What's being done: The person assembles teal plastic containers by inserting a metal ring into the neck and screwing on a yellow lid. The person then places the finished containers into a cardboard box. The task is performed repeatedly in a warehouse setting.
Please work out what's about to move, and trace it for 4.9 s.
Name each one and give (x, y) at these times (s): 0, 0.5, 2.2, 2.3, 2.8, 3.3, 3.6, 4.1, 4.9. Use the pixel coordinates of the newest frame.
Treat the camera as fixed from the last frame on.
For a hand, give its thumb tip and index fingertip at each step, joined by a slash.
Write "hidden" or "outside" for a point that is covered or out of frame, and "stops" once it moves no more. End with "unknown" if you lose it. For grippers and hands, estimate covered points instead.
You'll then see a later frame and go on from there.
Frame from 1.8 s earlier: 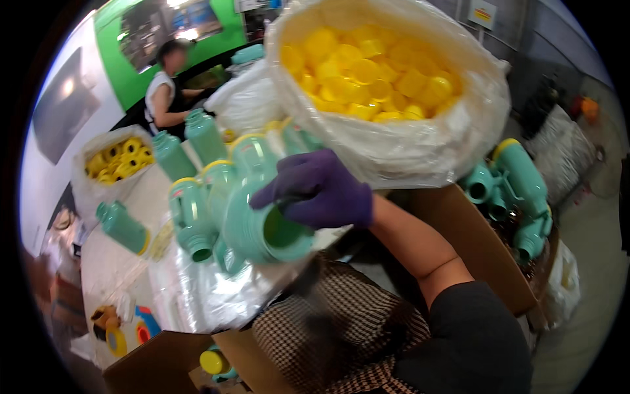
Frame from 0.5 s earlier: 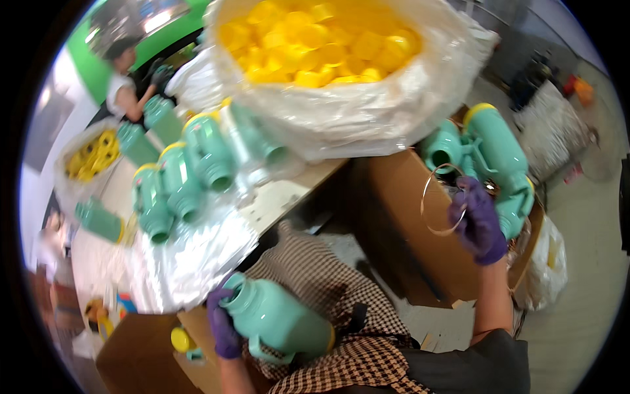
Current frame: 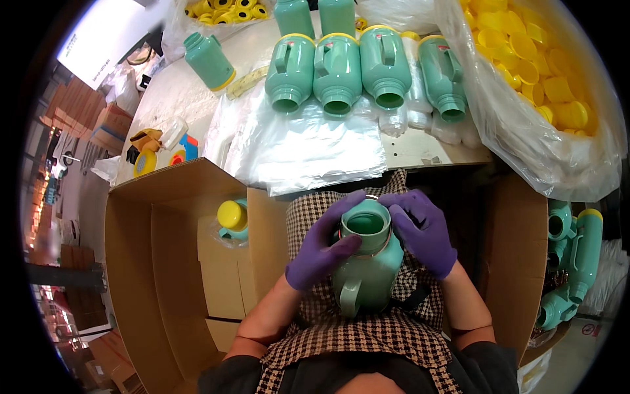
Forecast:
teal plastic container: (366, 264) (365, 262) (330, 210) (374, 243) (372, 243) (366, 230) (372, 232) (366, 211) (207, 230)
teal plastic container: (385, 65) (385, 65) (385, 65) (385, 65) (385, 65) (385, 65) (385, 65) (385, 65) (412, 73)
yellow plastic lid: hidden hidden (348, 292) hidden hidden hidden hidden (318, 307) (197, 219)
clear plastic bag: hidden hidden hidden hidden (311, 152) (312, 164) (369, 175) (379, 194) (202, 234)
left hand: (359, 244)/(351, 192) (353, 236)/(349, 207) (318, 241)/(301, 211) (337, 276)/(327, 240) (345, 284)/(345, 257) (272, 168)/(294, 161) (317, 253)/(315, 218) (320, 269)/(314, 246) (187, 228)/(194, 227)
right hand: (392, 215)/(384, 199) (391, 222)/(381, 212) (382, 261)/(375, 260) (396, 211)/(391, 208) (334, 121)/(323, 120) (365, 134)/(363, 124) (412, 280)/(410, 288) (387, 335)/(368, 341) (427, 90)/(465, 72)

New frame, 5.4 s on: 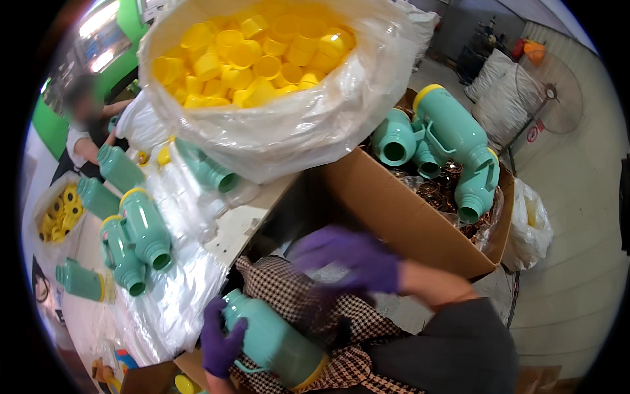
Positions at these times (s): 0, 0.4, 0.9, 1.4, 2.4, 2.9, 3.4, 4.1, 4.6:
teal plastic container: (276, 341) (268, 326) (270, 339) (259, 347) (278, 353) (276, 343) (275, 375) (274, 323) (287, 318)
copper metal ring: hidden hidden (346, 245) (238, 325) (273, 348) (256, 327) outside hidden hidden
left hand: (239, 325)/(219, 298) (226, 321)/(223, 309) (246, 343)/(235, 318) (224, 336)/(218, 314) (267, 363)/(244, 336) (250, 336)/(239, 324) (229, 366)/(242, 350) (267, 354)/(263, 340) (292, 363)/(273, 345)
right hand: (317, 291)/(298, 266) (433, 196)/(433, 192) (368, 231)/(348, 205) (251, 310)/(237, 300) (274, 328)/(262, 322) (261, 324)/(253, 305) (236, 218)/(212, 199) (304, 311)/(300, 310) (176, 293)/(168, 277)

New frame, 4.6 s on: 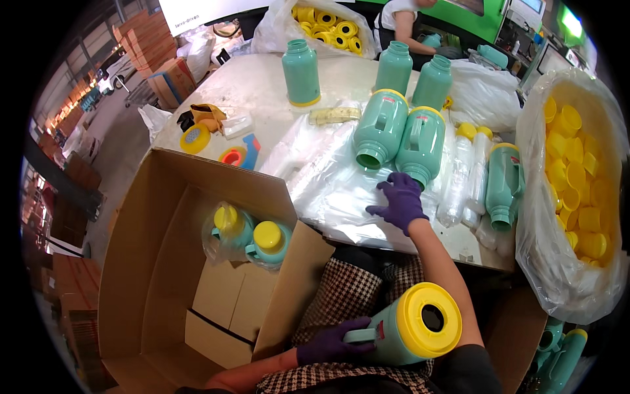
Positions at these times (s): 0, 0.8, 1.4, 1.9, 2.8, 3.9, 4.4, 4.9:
teal plastic container: (411, 326) (408, 318) (434, 328) (324, 247) (204, 239) stops
teal plastic container: (504, 184) (504, 184) (504, 184) (504, 184) (502, 195) (396, 325) (402, 329) (398, 335)
copper metal ring: hidden hidden hidden hidden hidden hidden (492, 271) (397, 291)
yellow plastic lid: hidden hidden hidden (314, 352) (199, 219) stops
clear plastic bag: (364, 202) (364, 219) (451, 306) (328, 218) hidden hidden (201, 236) (201, 236)
left hand: (371, 350)/(373, 321) (317, 226)/(335, 222) (374, 350)/(387, 333) (286, 307)/(300, 292) (185, 212)/(189, 210) (397, 280)/(403, 271) (395, 280)/(408, 277) (390, 308)/(393, 266)
right hand: (373, 202)/(384, 188) (409, 241)/(416, 217) (412, 381)/(407, 373) (353, 378)/(342, 368) (500, 233)/(499, 229) (511, 373)/(515, 374) (520, 286)/(521, 269) (417, 296)/(416, 278)

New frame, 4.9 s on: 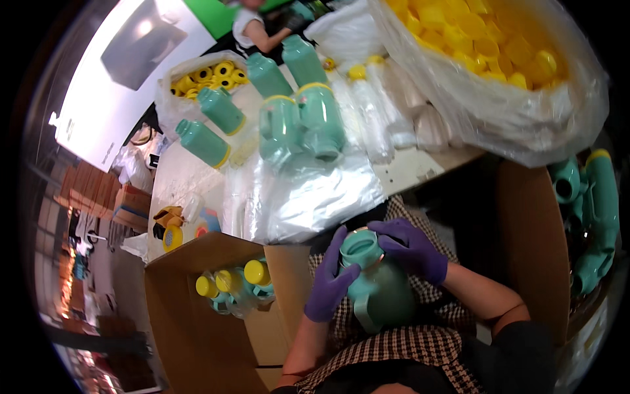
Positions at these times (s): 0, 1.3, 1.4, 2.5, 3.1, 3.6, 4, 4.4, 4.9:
teal plastic container: (377, 286) (376, 294) (379, 298) (346, 265) (325, 221) (401, 280) (376, 270) (376, 259) (376, 259)
copper metal ring: (361, 248) (361, 273) (362, 275) hidden (353, 269) hidden hidden hidden hidden
yellow plastic lid: hidden hidden hidden (537, 139) (439, 256) hidden hidden hidden hidden
clear plastic bag: hidden hidden hidden hidden hidden (296, 179) (296, 163) (311, 197) (369, 213)
left hand: (361, 266)/(347, 230) (356, 287)/(361, 257) (355, 290)/(361, 259) (340, 292)/(330, 253) (306, 244)/(300, 230) (380, 314)/(365, 291) (371, 312)/(370, 294) (323, 246)/(321, 234) (339, 254)/(341, 247)
right hand: (381, 242)/(373, 227) (380, 303)/(375, 277) (382, 306)/(376, 282) (540, 143)/(537, 121) (452, 249)/(423, 233) (362, 180)/(350, 159) (311, 167)/(306, 166) (327, 214)/(326, 204) (415, 186)/(408, 178)

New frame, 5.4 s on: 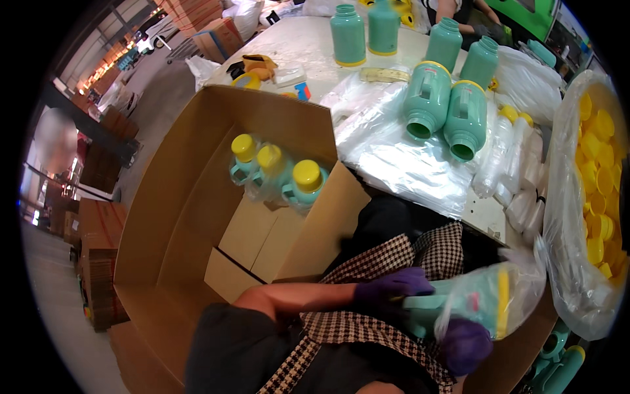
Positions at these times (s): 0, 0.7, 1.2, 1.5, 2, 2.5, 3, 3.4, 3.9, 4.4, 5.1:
teal plastic container: (458, 305) (266, 230) (289, 225) stops
teal plastic container: (466, 118) (466, 118) (491, 239) (443, 301) (435, 282) (439, 286) (425, 276) (425, 276) (412, 294) (413, 275) (403, 253)
copper metal ring: hidden hidden hidden hidden hidden (514, 300) (430, 260) (424, 260) (415, 275) (377, 273) (393, 213)
yellow plastic lid: hidden (249, 252) (280, 231) stops
clear plastic bag: (487, 295) (255, 239) (282, 229) stops
left hand: (411, 313)/(431, 291) (238, 224)/(240, 224) (273, 183)/(273, 165) (449, 265)/(474, 245) (443, 230)/(455, 221) (429, 249)/(441, 234) (428, 272)/(442, 223) (426, 272)/(428, 227) (410, 286)/(421, 252) (396, 217)/(414, 205) (372, 200)/(388, 189)
right hand: (488, 308)/(481, 313) (466, 163)/(487, 135) (513, 247)/(519, 213) (494, 269)/(491, 250) (506, 387)/(506, 388) (520, 326)/(520, 319) (454, 262)/(449, 243) (447, 264)/(442, 247) (433, 279)/(432, 265) (394, 294)/(404, 273) (434, 213)/(425, 200)

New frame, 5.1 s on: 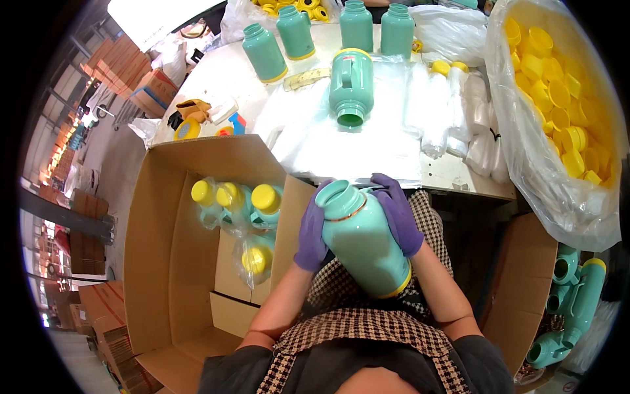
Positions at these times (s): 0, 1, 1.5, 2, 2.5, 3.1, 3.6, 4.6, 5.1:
teal plastic container: (364, 241) (386, 256) (386, 259) (362, 272) (359, 209) (322, 199) (399, 255) (395, 237) (442, 262)
copper metal ring: (345, 207) (388, 220) (390, 230) (309, 269) (351, 277) hidden hidden hidden hidden
yellow plastic lid: hidden hidden hidden hidden (571, 179) (380, 258) hidden hidden hidden
clear plastic bag: hidden hidden hidden hidden hidden hidden (357, 153) (366, 177) (473, 235)
left hand: (319, 203)/(332, 187) (381, 244)/(376, 217) (378, 252)/(378, 228) (338, 239)/(353, 222) (325, 232)/(319, 196) (330, 236)/(316, 211) (355, 283)/(365, 267) (344, 203)/(338, 193) (397, 299)/(411, 266)
right hand: (383, 192)/(373, 183) (395, 261)/(402, 220) (389, 267)/(398, 233) (477, 214)/(481, 174) (557, 179)/(591, 174) (382, 267)/(395, 233) (346, 198)/(345, 191) (409, 188)/(406, 170) (423, 323)/(416, 306)

